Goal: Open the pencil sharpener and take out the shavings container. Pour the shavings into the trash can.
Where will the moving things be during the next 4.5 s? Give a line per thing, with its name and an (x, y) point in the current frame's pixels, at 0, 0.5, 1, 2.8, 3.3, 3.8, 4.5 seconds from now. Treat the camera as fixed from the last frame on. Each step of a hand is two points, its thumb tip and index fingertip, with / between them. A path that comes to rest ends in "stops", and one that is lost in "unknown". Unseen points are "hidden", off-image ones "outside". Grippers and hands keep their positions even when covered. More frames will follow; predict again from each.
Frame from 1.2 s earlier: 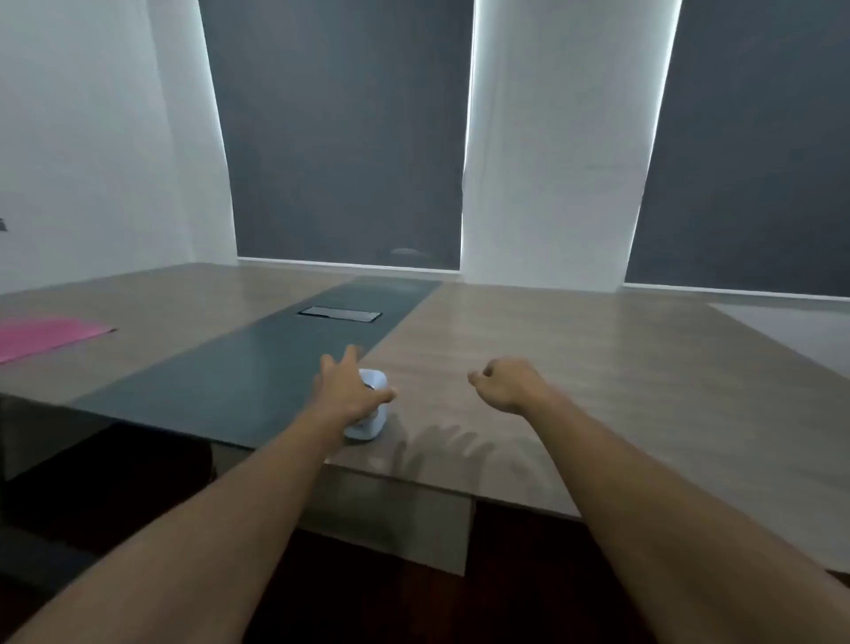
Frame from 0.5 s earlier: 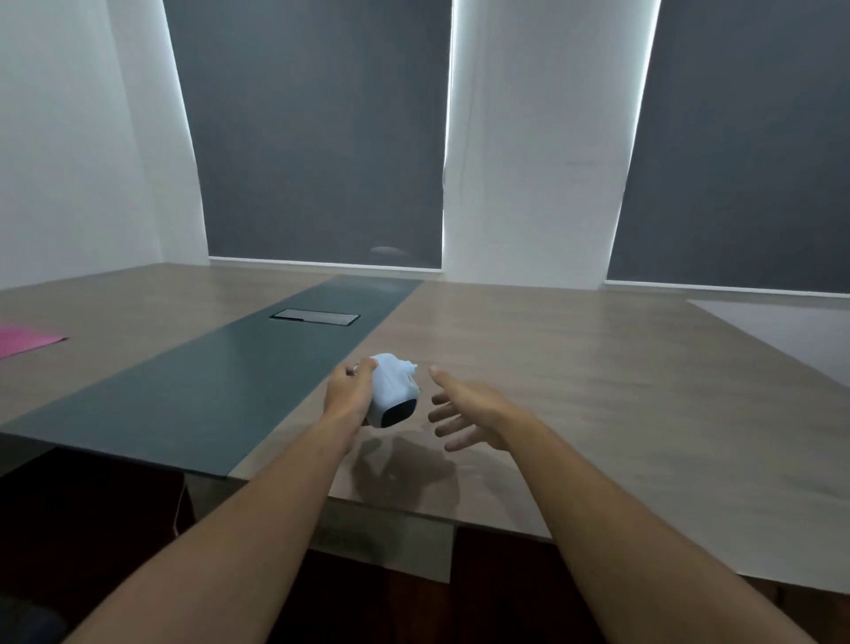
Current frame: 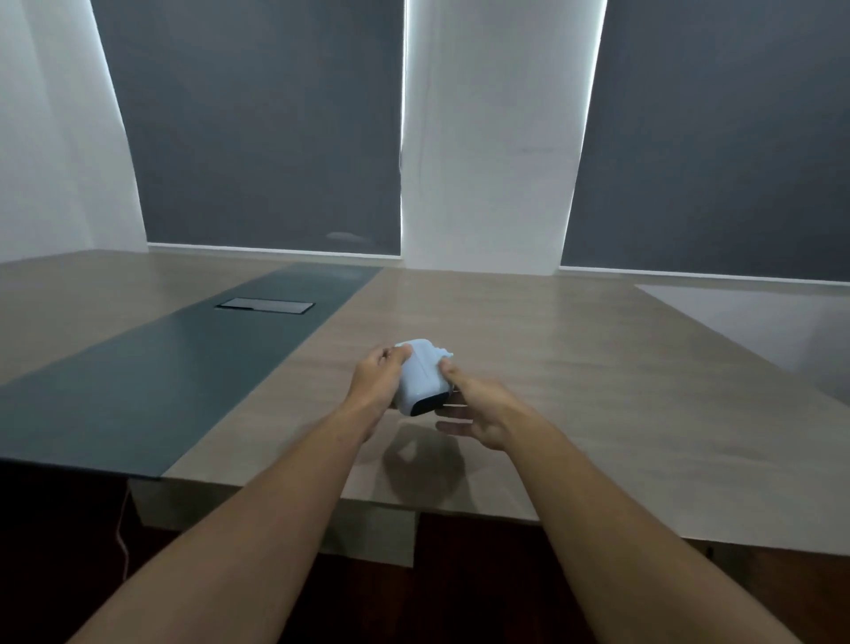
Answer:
light blue pencil sharpener: (420, 376) (422, 382) (404, 397) hidden hidden hidden hidden
translucent shavings container: hidden (467, 395) (471, 391) outside outside outside outside
left hand: (405, 349)/(409, 353) (422, 361)/(410, 350) (419, 394)/(397, 363) outside outside outside outside
right hand: (438, 362)/(433, 384) (476, 382)/(478, 387) (478, 386)/(496, 387) outside unknown

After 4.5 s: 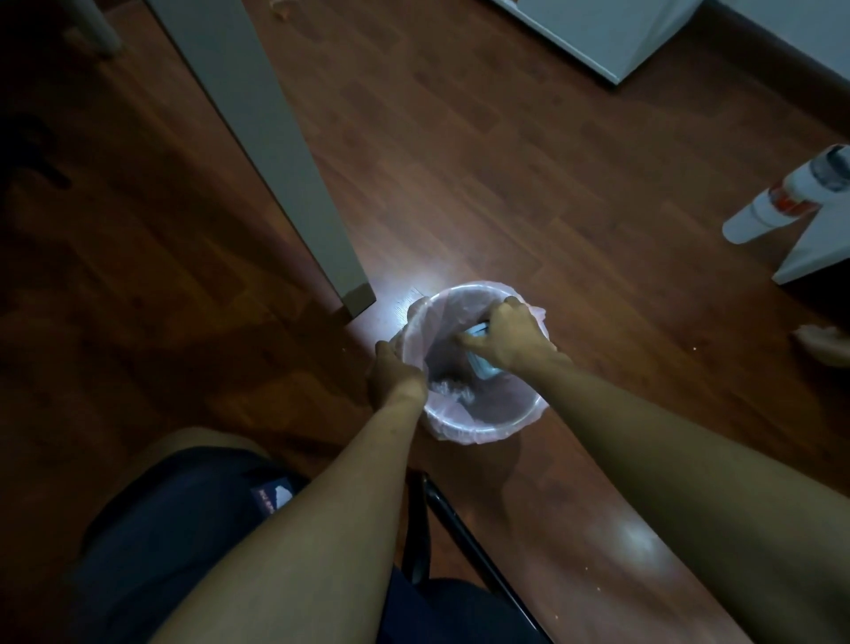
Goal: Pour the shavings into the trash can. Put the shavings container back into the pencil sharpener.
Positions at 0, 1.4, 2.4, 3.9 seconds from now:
trash can with pink liner: (474, 361) outside hidden hidden

